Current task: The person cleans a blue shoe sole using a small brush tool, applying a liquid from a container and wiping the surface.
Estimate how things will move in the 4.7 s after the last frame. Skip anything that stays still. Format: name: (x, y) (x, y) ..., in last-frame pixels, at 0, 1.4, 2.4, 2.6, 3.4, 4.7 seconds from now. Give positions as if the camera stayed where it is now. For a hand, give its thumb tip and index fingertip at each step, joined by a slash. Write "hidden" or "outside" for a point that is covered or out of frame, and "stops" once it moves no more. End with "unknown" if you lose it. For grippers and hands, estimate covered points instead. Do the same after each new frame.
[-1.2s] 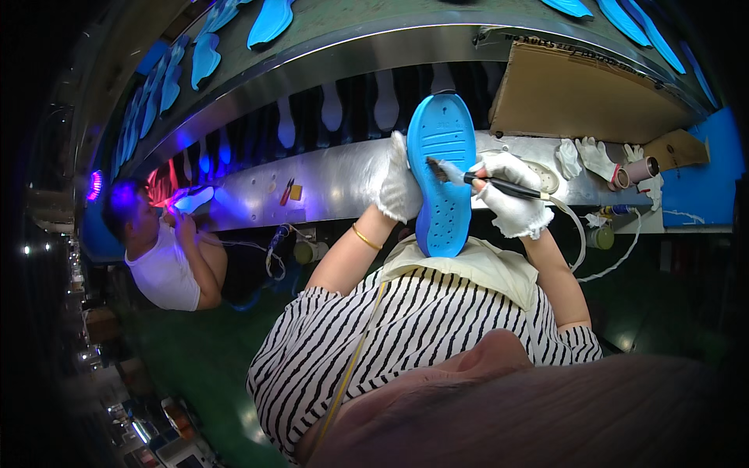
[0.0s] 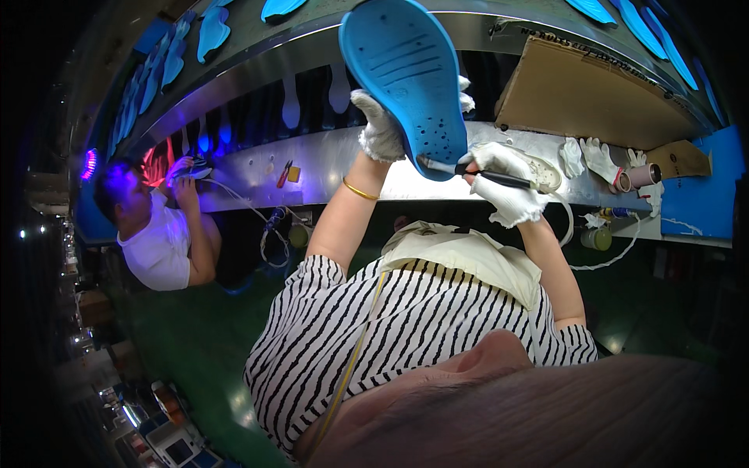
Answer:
blue shoe sole: (410, 88) (433, 72) (464, 143) (451, 137) (452, 99) (477, 85)
black-handled brush with hose: (480, 174) (512, 151) (498, 156) (496, 172) (479, 186) (487, 171)
left hand: (339, 101)/(444, 63) (382, 40)/(437, 52) (422, 100)/(477, 107) (405, 97)/(465, 99) (397, 96)/(471, 93) (427, 66)/(474, 81)
right hand: (468, 180)/(472, 170) (504, 161)/(505, 151) (486, 161)/(491, 145) (479, 176)/(481, 159) (470, 187)/(474, 176) (478, 181)/(481, 172)

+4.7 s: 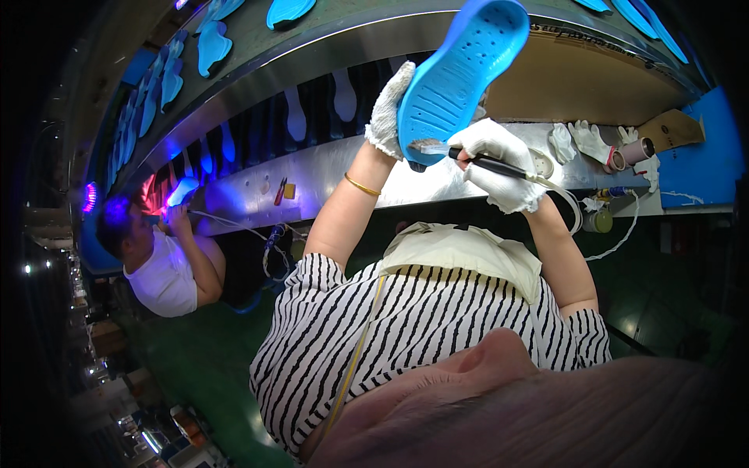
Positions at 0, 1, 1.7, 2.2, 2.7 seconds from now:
blue shoe sole: (456, 80) (471, 92) (467, 124) (451, 115) outside
black-handled brush with hose: (474, 158) (482, 178) (518, 119) (513, 115) (545, 138)
left hand: (407, 67)/(453, 76) (422, 77)/(484, 88) (421, 106)/(474, 110) (413, 113)/(451, 110) outside
right hand: (468, 169)/(469, 159) (466, 180)/(465, 172) (507, 118)/(510, 109) (506, 130)/(506, 117) (535, 145)/(544, 138)

